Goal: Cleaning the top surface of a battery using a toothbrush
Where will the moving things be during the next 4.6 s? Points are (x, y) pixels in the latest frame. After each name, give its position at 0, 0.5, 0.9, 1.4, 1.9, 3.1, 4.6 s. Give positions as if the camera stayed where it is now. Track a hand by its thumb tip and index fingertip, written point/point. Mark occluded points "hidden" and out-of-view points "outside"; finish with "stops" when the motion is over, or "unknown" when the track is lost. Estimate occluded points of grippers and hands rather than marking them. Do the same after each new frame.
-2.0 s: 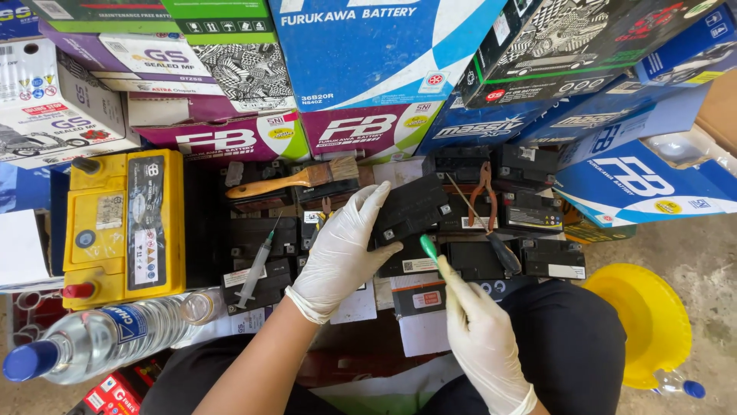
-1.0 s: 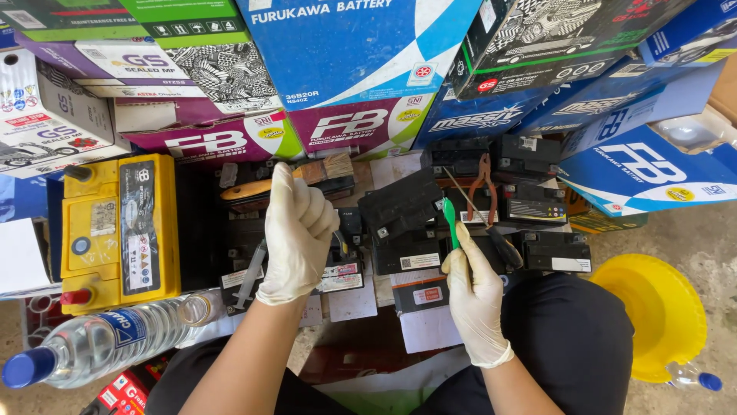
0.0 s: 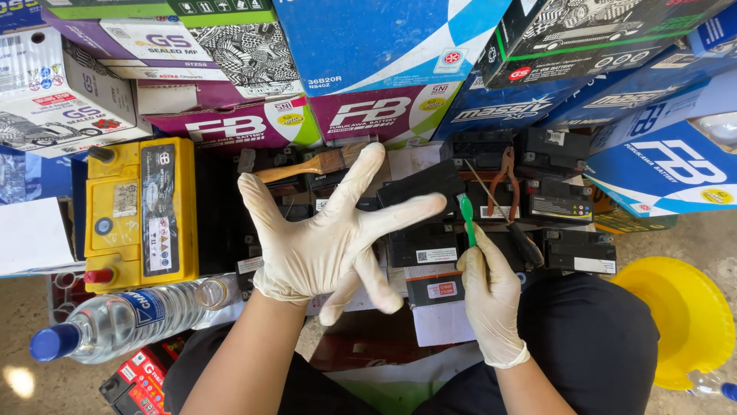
green toothbrush: (470, 226) (462, 268) (422, 237) (449, 218) (466, 209) (521, 235) (446, 212)
left hand: (240, 185)/(381, 153) (241, 182)/(368, 145) (258, 188)/(379, 160) (249, 196)/(375, 152) (260, 205)/(389, 174) (442, 287)/(448, 218) (234, 189)/(323, 134)
right hand: (472, 254)/(475, 223) (431, 279)/(421, 245) (388, 260)/(376, 244) (467, 225)/(409, 222) (423, 239)/(424, 234) (479, 228)/(473, 200) (410, 238)/(402, 209)

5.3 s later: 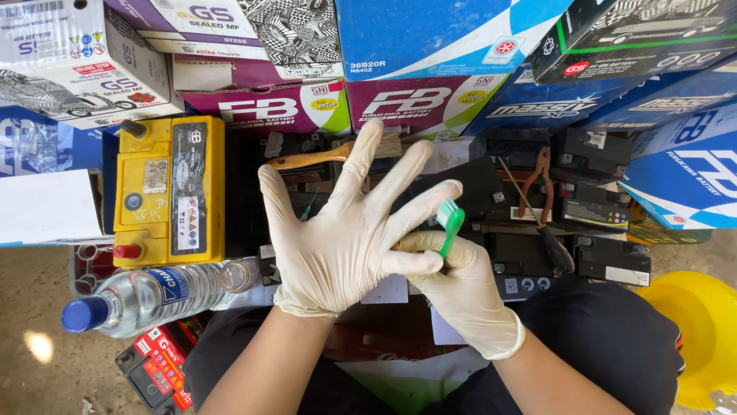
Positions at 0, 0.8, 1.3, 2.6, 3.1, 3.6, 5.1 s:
green toothbrush: (449, 237) (456, 251) (434, 229) (486, 185) (464, 179) (466, 170) (441, 186)
small black battery: (472, 187) (472, 187) (472, 187) (448, 203) (448, 200) (446, 199) (460, 191)
left hand: (261, 170)/(379, 125) (270, 172)/(387, 130) (251, 196)/(393, 146) (458, 243)/(428, 161) (460, 233)/(434, 164) (452, 235)/(418, 155) (380, 171)/(354, 207)
right hand: (396, 263)/(394, 254) (398, 267)/(395, 249) (384, 256)/(409, 266) (497, 216)/(489, 177) (486, 219)/(476, 184) (492, 215)/(477, 169) (470, 224)/(455, 187)

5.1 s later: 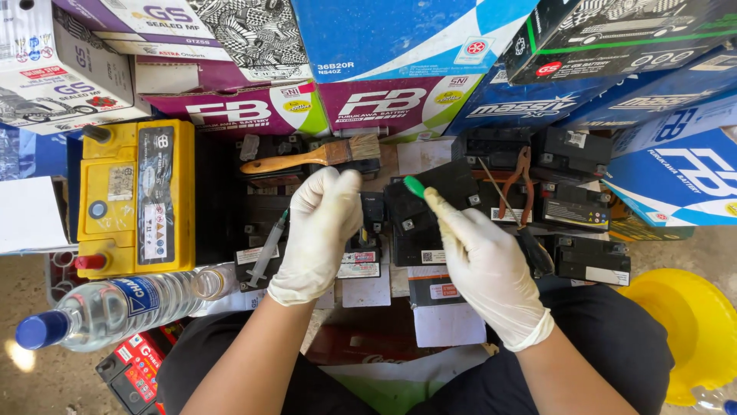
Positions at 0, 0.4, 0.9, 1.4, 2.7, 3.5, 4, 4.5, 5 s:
green toothbrush: (418, 190) (424, 186) (420, 191) (452, 172) (400, 213) (455, 199) (414, 210) (454, 181) (467, 161)
left hand: (352, 177)/(325, 214) (325, 162)/(313, 200) (268, 160)/(347, 112) (301, 158)/(347, 130) (384, 197)/(395, 178) (392, 198)/(400, 176) (394, 195)/(398, 169) stops
right hand: (448, 228)/(432, 191) (451, 225)/(437, 188) (448, 229)/(431, 193) (477, 211)/(463, 173) (429, 254)/(411, 213) (475, 239)/(467, 203) (440, 255)/(421, 216) (476, 224)/(463, 185) (482, 200)/(474, 162)

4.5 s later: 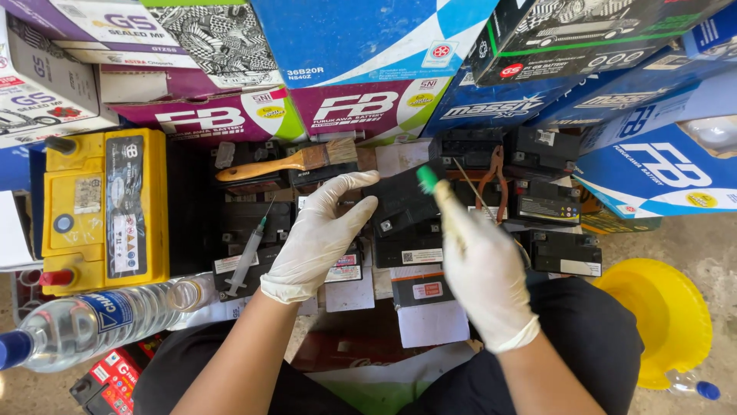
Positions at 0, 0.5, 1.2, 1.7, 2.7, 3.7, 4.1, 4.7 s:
green toothbrush: (430, 182) (441, 162) (423, 170) (438, 162) (401, 200) (389, 226) (409, 224) (407, 223)
left hand: (373, 199)/(376, 174) (374, 198)/(377, 172) (373, 199)/(377, 173) (373, 201)/(376, 176) (389, 242)/(371, 173) (390, 233)/(370, 182) stops
right hand: (452, 223)/(438, 185) (457, 200)/(448, 163) (448, 208)/(433, 173) (456, 203)/(447, 167) (428, 242)/(409, 205) (414, 266)/(402, 229) (436, 272)/(418, 226) (438, 272)/(419, 224)

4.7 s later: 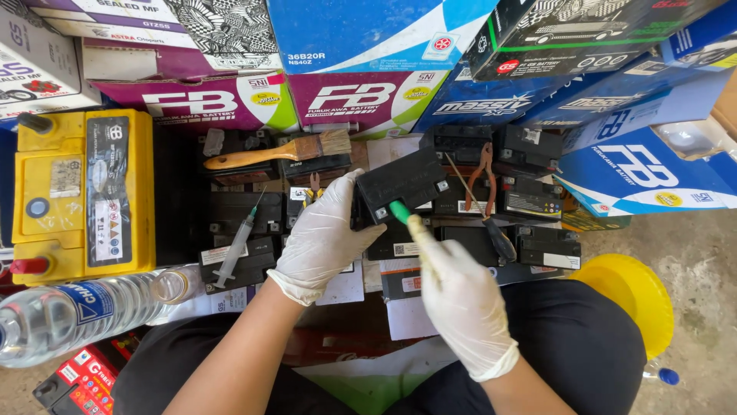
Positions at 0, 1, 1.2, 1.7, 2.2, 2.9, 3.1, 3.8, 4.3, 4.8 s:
green toothbrush: (402, 213) (447, 180) (444, 199) (449, 195) (454, 185) (455, 180) (423, 183) (438, 152) (391, 181) (416, 166)
right hand: (431, 262)/(413, 214) (464, 218)/(454, 184) (465, 242)/(450, 208) (472, 232)/(457, 200) (461, 204)/(454, 180) (468, 207)/(457, 181) (446, 224)/(436, 193) (452, 184)/(447, 154) (418, 219)/(402, 188) (438, 205)/(428, 173)

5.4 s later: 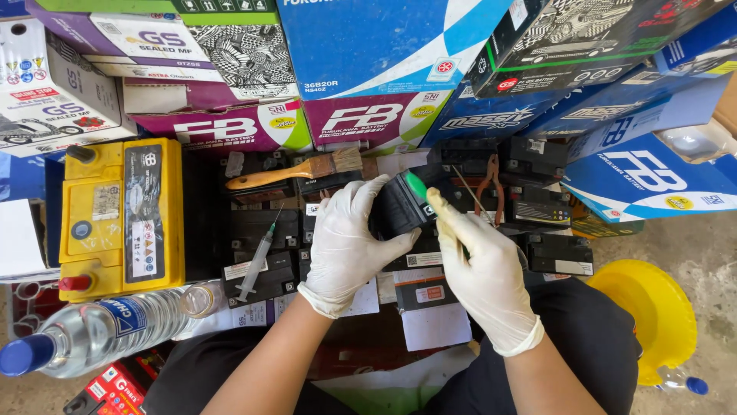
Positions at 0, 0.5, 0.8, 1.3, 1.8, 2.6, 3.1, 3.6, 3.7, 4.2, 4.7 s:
green toothbrush: (420, 189) (401, 206) (432, 184) (441, 194) (436, 184) (434, 188) (436, 200) (439, 193) (433, 224) (427, 199) (416, 195)
small black battery: (402, 205) (416, 199) (417, 213) (417, 206) (414, 196) (416, 203) (414, 205) (414, 205) (413, 203) (417, 204) (419, 206)
left hand: (412, 238)/(389, 177) (423, 229)/(396, 173) (435, 239)/(401, 188) (432, 244)/(407, 173) (443, 240)/(391, 164) (433, 244)/(402, 163) (429, 247)/(401, 166) (433, 248)/(402, 166) (433, 246)/(402, 164) (435, 243)/(408, 164) (438, 244)/(407, 166)
right hand: (440, 222)/(427, 194) (432, 240)/(411, 216) (455, 221)/(440, 191) (469, 230)/(452, 206) (463, 216)/(447, 196) (465, 202)/(438, 184) (473, 207)/(445, 194) (466, 204)/(442, 190) (468, 231)/(440, 222) (466, 212)/(438, 201) (448, 210)/(426, 187)

